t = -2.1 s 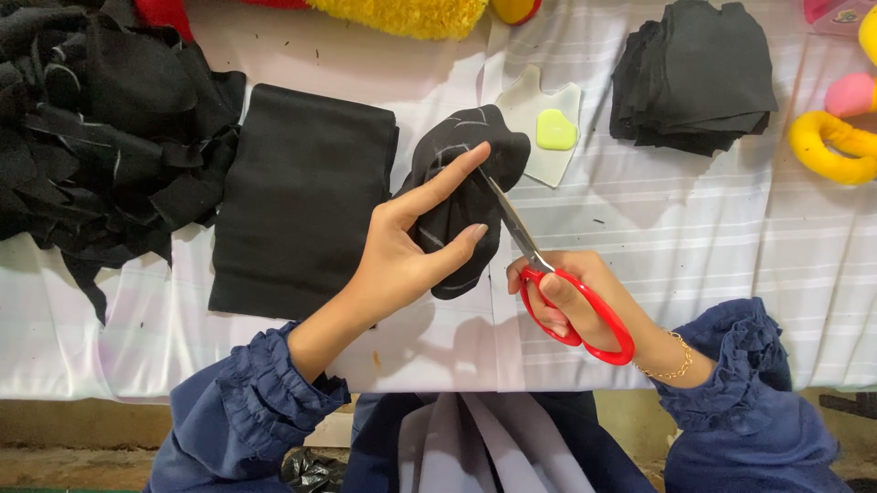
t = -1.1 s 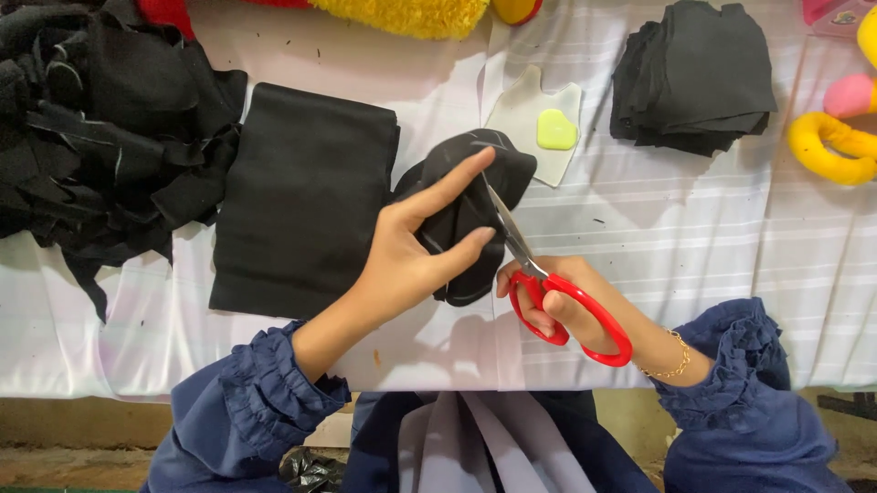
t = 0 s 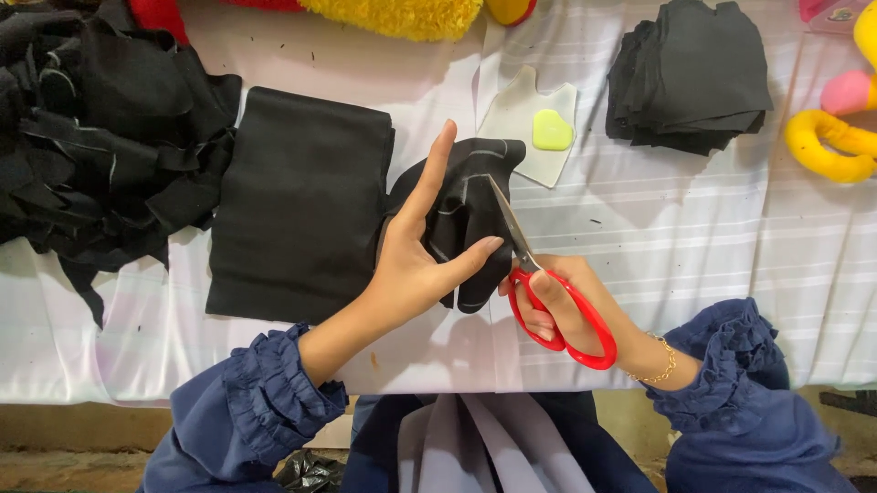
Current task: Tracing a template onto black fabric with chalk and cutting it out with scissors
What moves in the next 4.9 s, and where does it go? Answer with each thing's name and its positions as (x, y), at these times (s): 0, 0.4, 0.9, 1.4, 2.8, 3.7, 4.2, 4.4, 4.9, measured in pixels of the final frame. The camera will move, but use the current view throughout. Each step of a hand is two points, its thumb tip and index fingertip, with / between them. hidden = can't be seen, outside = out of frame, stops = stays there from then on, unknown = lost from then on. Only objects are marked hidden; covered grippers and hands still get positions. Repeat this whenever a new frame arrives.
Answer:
red-handled scissors: (540, 281) (539, 279) (550, 290) (569, 287) (591, 260) (620, 213) (599, 228) stops
chalk-marked black fabric piece: (463, 215) (464, 214) (454, 209) (449, 223) (442, 214) (483, 232) (479, 216) (481, 216) (489, 204)
left hand: (496, 238)/(446, 130) (498, 238)/(452, 130) (471, 210)/(471, 156) (490, 255)/(499, 185) (466, 224)/(469, 137) (448, 192)/(483, 140) (473, 207)/(442, 123) (460, 205)/(496, 181) (474, 243)/(507, 251)
right hand: (529, 267)/(551, 324) (529, 262)/(551, 322) (530, 313)/(553, 334) (554, 318)/(577, 327) (565, 282)/(537, 271) (575, 207)/(576, 206) (551, 223)/(553, 220) stops

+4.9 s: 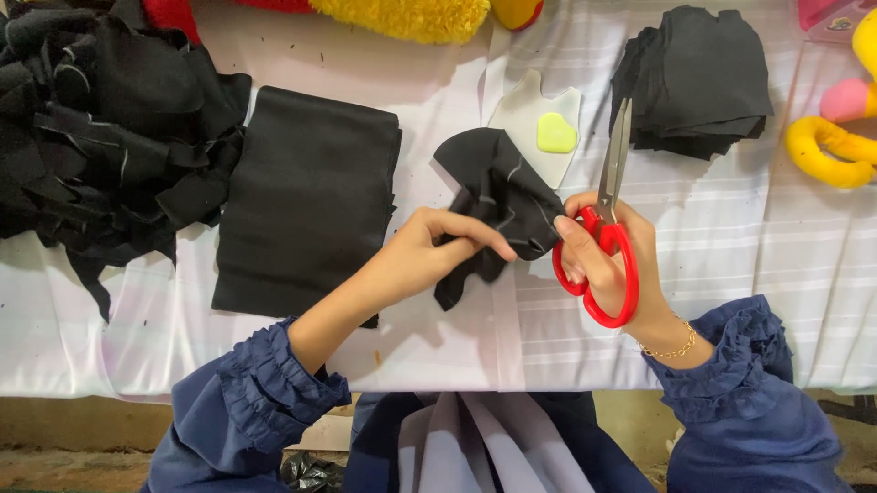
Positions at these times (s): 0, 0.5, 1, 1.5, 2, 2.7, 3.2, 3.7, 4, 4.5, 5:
red-handled scissors: (606, 227) (587, 232) (567, 269) (574, 262) (579, 264) (577, 282) (568, 282) stops
chalk-marked black fabric piece: (496, 205) (488, 208) (471, 194) (469, 194) (470, 197) (473, 200) (477, 205) stops
left hand: (481, 243)/(513, 251) (489, 232)/(504, 198) (467, 211)/(476, 152) (466, 215)/(476, 151) (458, 215)/(474, 150) (477, 226)/(485, 160) (490, 242)/(498, 170) (492, 243)/(499, 172) stops
right hand: (560, 221)/(559, 219) (546, 231)/(549, 226) (550, 283)/(553, 317) (552, 285)/(555, 314) (563, 297)/(563, 319) (559, 306)/(573, 322) (539, 305)/(570, 315) (543, 318)/(562, 317) (535, 298)/(566, 309) (540, 303)/(564, 314) (533, 296)/(562, 314)

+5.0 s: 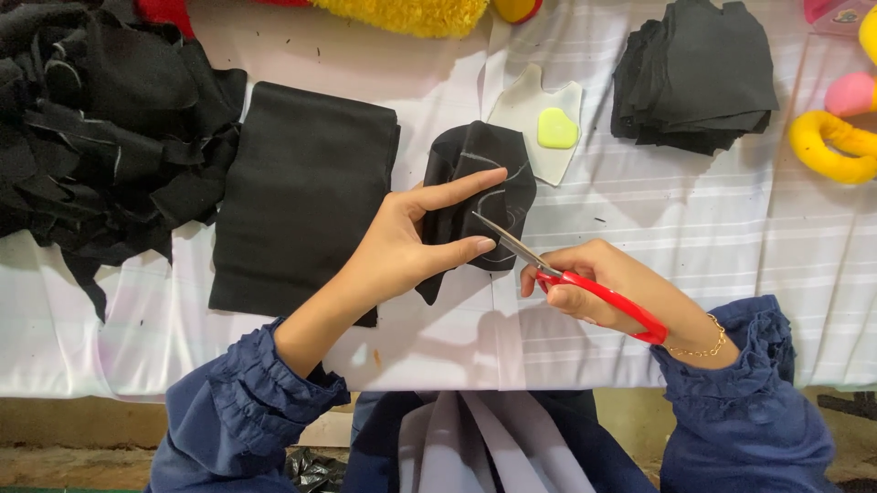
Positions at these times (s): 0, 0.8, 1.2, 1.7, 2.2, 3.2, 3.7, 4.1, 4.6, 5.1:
left hand: (494, 246)/(500, 167) (485, 226)/(486, 155) (474, 218)/(482, 151) (475, 211)/(479, 147) (492, 223)/(491, 160) (485, 227)/(503, 171) (489, 227)/(498, 163) (487, 223)/(494, 159) (479, 216)/(492, 168) (473, 205)/(481, 169)
right hand: (533, 294)/(562, 312) (535, 274)/(562, 309) (537, 272)/(567, 308) (538, 268)/(560, 305) (551, 301)/(549, 315) (556, 306)/(554, 314) (557, 294)/(529, 298) (548, 291)/(544, 307) (547, 290)/(540, 302) (550, 287)/(531, 294)

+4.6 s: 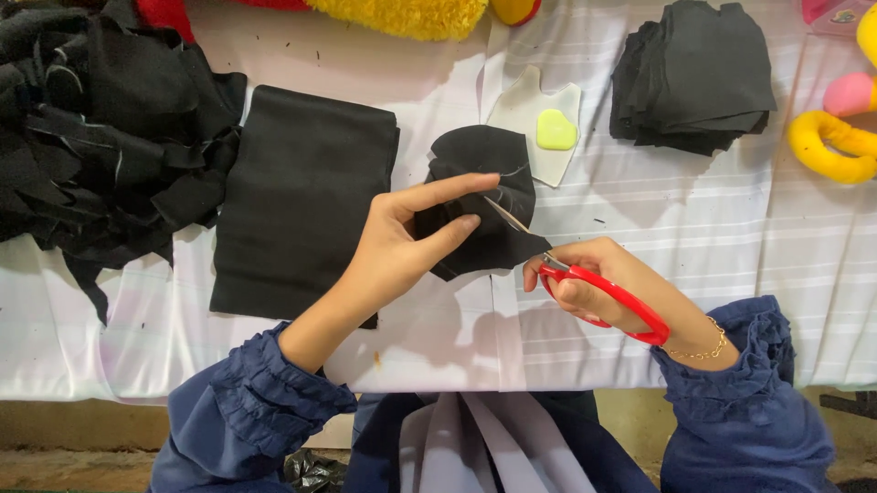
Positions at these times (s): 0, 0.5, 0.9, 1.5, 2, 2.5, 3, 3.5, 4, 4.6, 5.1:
red-handled scissors: (567, 271) (568, 271) (569, 268) (562, 259) (558, 264) (554, 259) (553, 259) (557, 271) (562, 282) stops
left hand: (478, 218)/(491, 170) (472, 208)/(480, 172) (473, 213)/(482, 159) (474, 210)/(466, 151) (480, 216)/(469, 157) (489, 229)/(479, 169) (487, 226)/(477, 166) (483, 218)/(470, 140) (478, 235)/(458, 120) (485, 257)/(479, 134) (479, 262)/(480, 136)
right hand: (546, 292)/(540, 304) (549, 288)/(531, 295) (555, 285)/(529, 288) (549, 257)/(530, 285) (550, 278)/(521, 294) (543, 265)/(526, 286) (539, 257)/(521, 287) (550, 293)/(515, 295) (564, 304)/(525, 306) (556, 294)/(528, 308) (557, 296)/(534, 310)

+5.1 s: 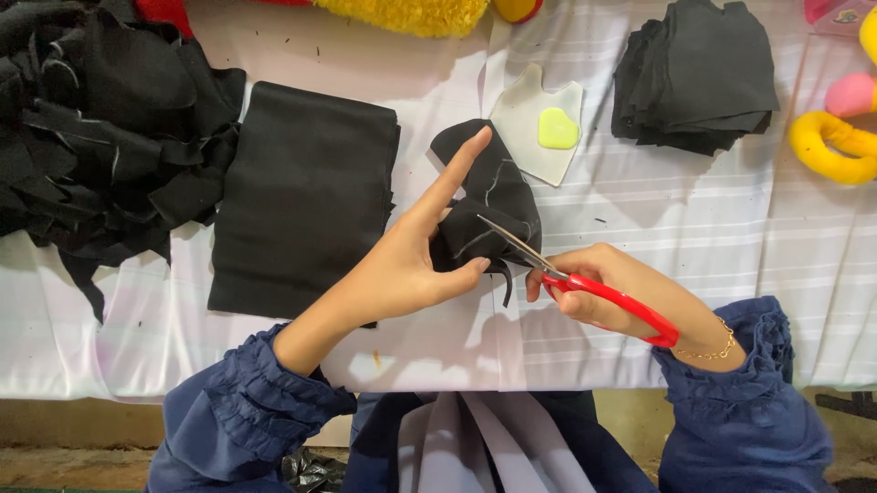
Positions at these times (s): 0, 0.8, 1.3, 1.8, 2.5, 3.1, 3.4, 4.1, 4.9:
red-handled scissors: (567, 279) (595, 243) (555, 267) (554, 273) (553, 276) (553, 278) stops
chalk-marked black fabric piece: (484, 215) (482, 191) (470, 203) (467, 201) (464, 202) (470, 207) (470, 207) (471, 207) (477, 218)
left hand: (481, 261)/(483, 134) (477, 230)/(481, 206) (421, 193)/(451, 205) (472, 202)/(468, 164) (479, 215)/(474, 151) (492, 234)/(483, 147) (490, 234)/(480, 141) (478, 219)/(475, 141) (496, 257)/(501, 170)
right hand: (559, 297)/(534, 310) (593, 245)/(553, 268) (544, 281)/(530, 300) (539, 302)/(542, 317) (536, 298)/(516, 296) (539, 303)/(517, 299) (543, 297)/(527, 301) (542, 303)/(525, 303) (544, 317)/(529, 318)

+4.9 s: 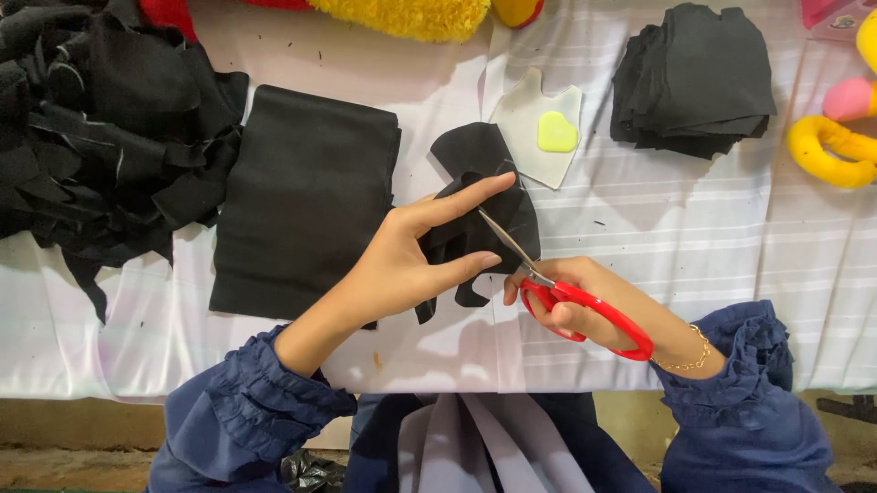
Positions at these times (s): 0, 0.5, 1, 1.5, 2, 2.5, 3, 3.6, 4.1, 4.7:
left hand: (496, 259)/(500, 174) (496, 250)/(497, 166) (479, 231)/(486, 162) (478, 228)/(482, 159) (482, 221)/(478, 151) (474, 232)/(487, 160) (481, 272)/(493, 176) (488, 281)/(508, 187) (485, 277)/(505, 183) (428, 174)/(424, 115)
right hand: (543, 319)/(529, 320) (537, 303)/(544, 323) (539, 305)/(523, 312) (531, 291)/(519, 309) (525, 282)/(513, 304) (539, 319)/(532, 332) (541, 317)/(531, 325) (550, 318)/(519, 322) (539, 313)/(524, 321) (544, 291)/(531, 313)

